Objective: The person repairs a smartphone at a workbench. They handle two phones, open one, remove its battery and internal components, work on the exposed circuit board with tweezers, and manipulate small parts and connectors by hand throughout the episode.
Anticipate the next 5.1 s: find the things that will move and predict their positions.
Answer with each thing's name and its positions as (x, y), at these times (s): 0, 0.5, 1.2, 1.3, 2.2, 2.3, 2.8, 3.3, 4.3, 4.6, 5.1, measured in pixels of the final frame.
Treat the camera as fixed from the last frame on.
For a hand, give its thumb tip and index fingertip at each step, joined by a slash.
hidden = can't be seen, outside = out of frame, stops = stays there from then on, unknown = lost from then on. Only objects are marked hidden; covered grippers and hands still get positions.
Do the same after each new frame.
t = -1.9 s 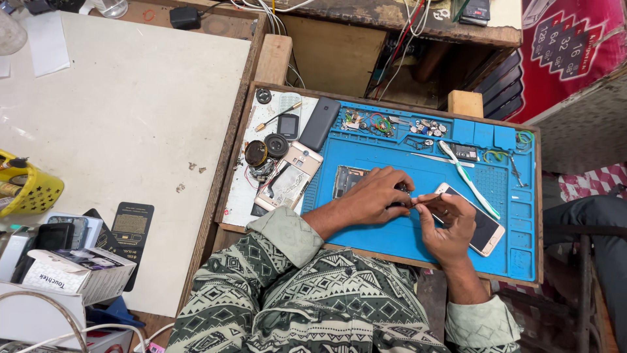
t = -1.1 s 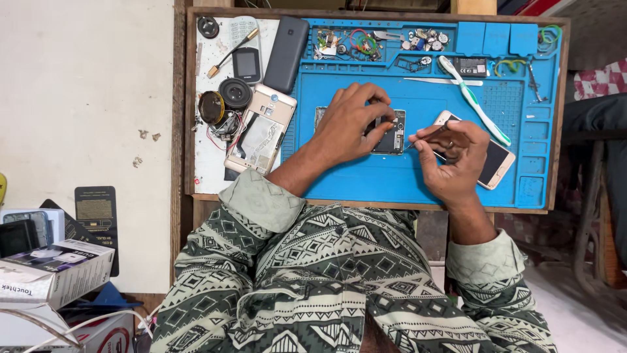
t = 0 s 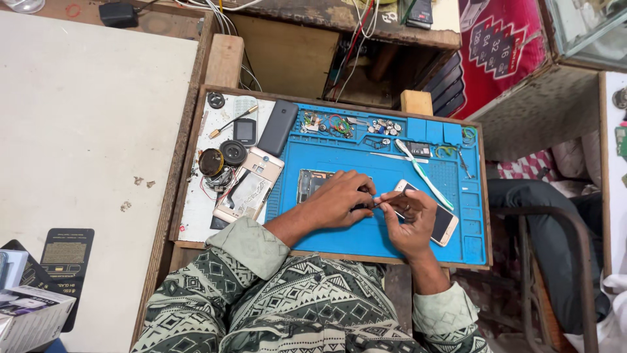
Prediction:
small precision screwdriver: (390, 199) (403, 198) (402, 201) (400, 202) (364, 203) (364, 203) (357, 208) (355, 207) (361, 209) (359, 203) (349, 196)
left hand: (369, 218)/(370, 207) (375, 215)/(374, 209) (326, 155)/(327, 151) (330, 160)/(331, 156) (338, 199)/(354, 182) (337, 193)/(353, 181) (332, 173)/(347, 161) (296, 124)/(317, 121) (336, 143)/(339, 139) (348, 199)/(356, 184) (345, 217)/(359, 176)
right hand: (383, 206)/(407, 191) (395, 204)/(423, 191) (395, 203)/(423, 193) (393, 204)/(422, 193) (359, 208)/(379, 194) (359, 208)/(380, 194) (351, 214)/(368, 199) (354, 211)/(363, 199) (355, 211)/(369, 203) (350, 212)/(366, 200) (345, 207)/(358, 192)

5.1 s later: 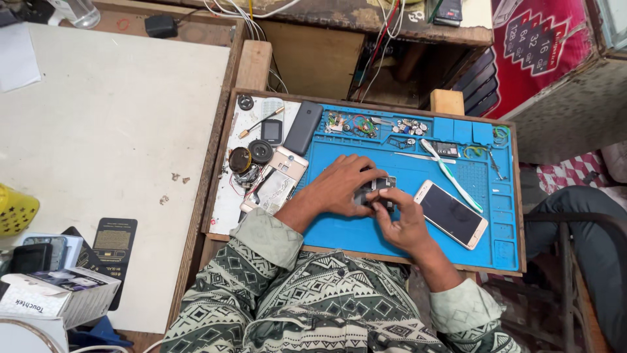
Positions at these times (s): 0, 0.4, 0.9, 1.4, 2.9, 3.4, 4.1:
small precision screwdriver: (375, 195) (374, 194) (379, 193) (378, 189) (380, 185) (382, 185) (388, 185)
left hand: (371, 217)/(386, 176) (369, 209)/(385, 174) (368, 212)/(378, 181) (372, 207)/(378, 181) (371, 206)/(377, 183) (374, 207)/(372, 187) (376, 206)/(376, 194)
right hand: (371, 207)/(384, 191) (372, 204)/(385, 189) (377, 200)/(391, 183) (374, 204)/(392, 182) (376, 196)/(390, 175) (377, 194)/(390, 172) (384, 193)/(402, 174)

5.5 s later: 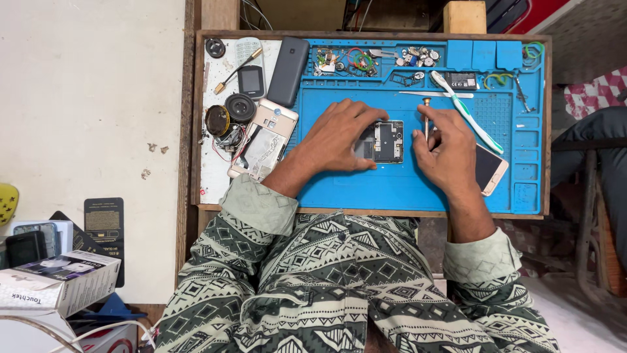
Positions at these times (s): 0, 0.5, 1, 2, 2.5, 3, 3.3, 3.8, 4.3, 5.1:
opened smartphone with exposed internals: (361, 141) (364, 132) (372, 146) (371, 155) (368, 157) (363, 163) (365, 165) (361, 152) (364, 143) (369, 138)
small precision screwdriver: (426, 122) (413, 117) hidden hidden hidden hidden hidden hidden (393, 157) (393, 157)
black circuit board cover plate: (389, 141) (387, 122) (389, 119) (386, 130) (386, 132) (390, 139) (398, 140) (406, 133) (423, 125) (428, 113)
left hand: (369, 171)/(384, 116) (377, 157)/(380, 91) (377, 154)/(379, 90) (372, 161)/(386, 111) (366, 157)/(385, 114) (362, 155)/(385, 116) (364, 158)/(386, 119) (359, 147)/(379, 108) (357, 140)/(374, 89) (369, 133)/(372, 83)
right hand: (416, 134)/(420, 107) (408, 128)/(416, 105) (382, 145)/(404, 106) (380, 145)/(391, 106) (379, 148)/(392, 108) (375, 155)/(382, 118) (375, 154)/(391, 120) (383, 148)/(403, 112) (409, 143)/(424, 103) (423, 134)/(442, 106)

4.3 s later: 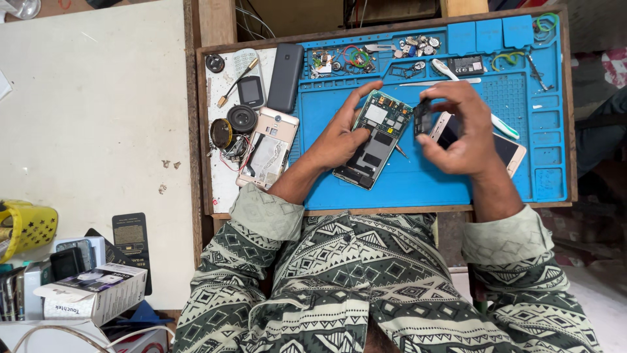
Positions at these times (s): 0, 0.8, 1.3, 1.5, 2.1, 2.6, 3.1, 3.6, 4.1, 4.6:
opened smartphone with exposed internals: (373, 139) (378, 133) (381, 134) (385, 134) (390, 140) stops
black circuit board cover plate: (422, 118) (428, 104) (420, 113) stops
left hand: (366, 137)/(379, 83) (377, 129)/(375, 77) (373, 133)/(375, 79) (376, 133)/(374, 80) (377, 150)/(379, 79) (373, 153)/(378, 82) (372, 153)/(374, 82) (371, 156)/(375, 83) (378, 153)/(378, 82) (387, 142)/(379, 83)
right hand: (419, 135)/(430, 93) (434, 124)/(452, 93) (425, 137)/(440, 107) (435, 117)/(449, 108) (395, 135)/(401, 126) (393, 136)/(399, 127) (392, 136)/(399, 128) (391, 134)/(400, 131) (394, 142)/(401, 134) (405, 143)/(412, 132)

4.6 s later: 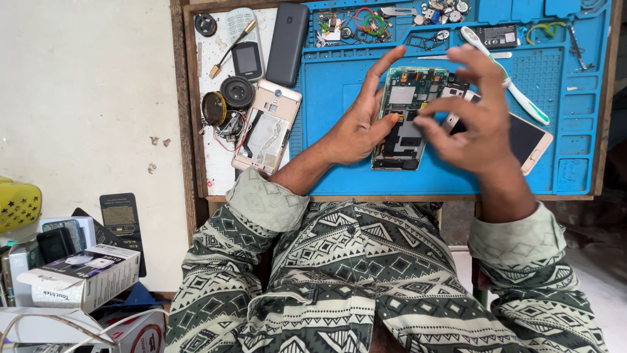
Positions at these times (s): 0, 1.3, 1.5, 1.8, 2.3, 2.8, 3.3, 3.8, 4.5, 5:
left hand: (398, 119)/(394, 50) (387, 124)/(393, 54) (387, 125)/(396, 54) (386, 127)/(400, 52) (388, 127)/(404, 51) (387, 126)/(401, 53) (387, 128)/(405, 55) (387, 128)/(405, 55) (392, 127)/(410, 57) (393, 128)/(410, 56)
right hand: (418, 120)/(427, 108) (417, 118)/(447, 77) (431, 103)/(450, 82) (437, 87)/(445, 83) (445, 82)/(451, 80) (440, 86)/(446, 84) (448, 78)/(454, 78) (432, 80)/(440, 76) (441, 80)/(444, 78) (454, 75)/(461, 68)

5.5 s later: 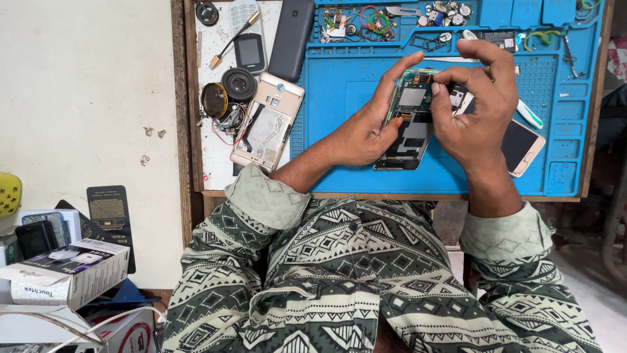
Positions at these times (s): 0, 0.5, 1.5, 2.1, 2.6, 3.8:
left hand: (388, 127)/(409, 57) (389, 125)/(406, 58) (388, 125)/(406, 59) (395, 121)/(408, 49) (404, 122)/(414, 50) (412, 132)/(421, 58)
right hand: (439, 88)/(444, 78) (430, 88)/(438, 82) (427, 85)/(439, 80) (423, 85)/(427, 78) (418, 84)/(423, 78) (431, 94)/(430, 93)

